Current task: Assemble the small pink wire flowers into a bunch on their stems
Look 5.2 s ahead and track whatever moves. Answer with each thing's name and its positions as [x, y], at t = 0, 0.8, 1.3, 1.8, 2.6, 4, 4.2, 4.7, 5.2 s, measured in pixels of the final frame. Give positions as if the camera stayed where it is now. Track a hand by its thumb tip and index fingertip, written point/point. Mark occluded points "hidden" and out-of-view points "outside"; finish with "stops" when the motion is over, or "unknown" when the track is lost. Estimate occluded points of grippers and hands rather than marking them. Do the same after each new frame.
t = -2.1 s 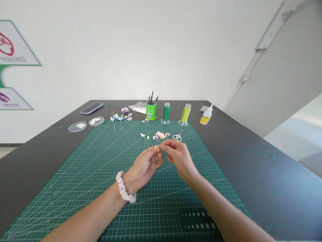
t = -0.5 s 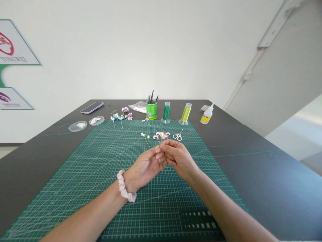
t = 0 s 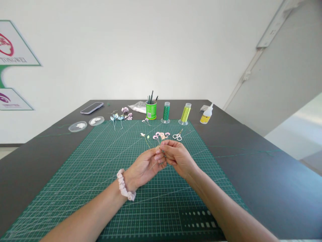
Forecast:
left hand: [163, 147]/[160, 153] [161, 149]/[159, 145] [160, 148]/[160, 151] [159, 148]/[159, 151] [160, 148]/[160, 151] stops

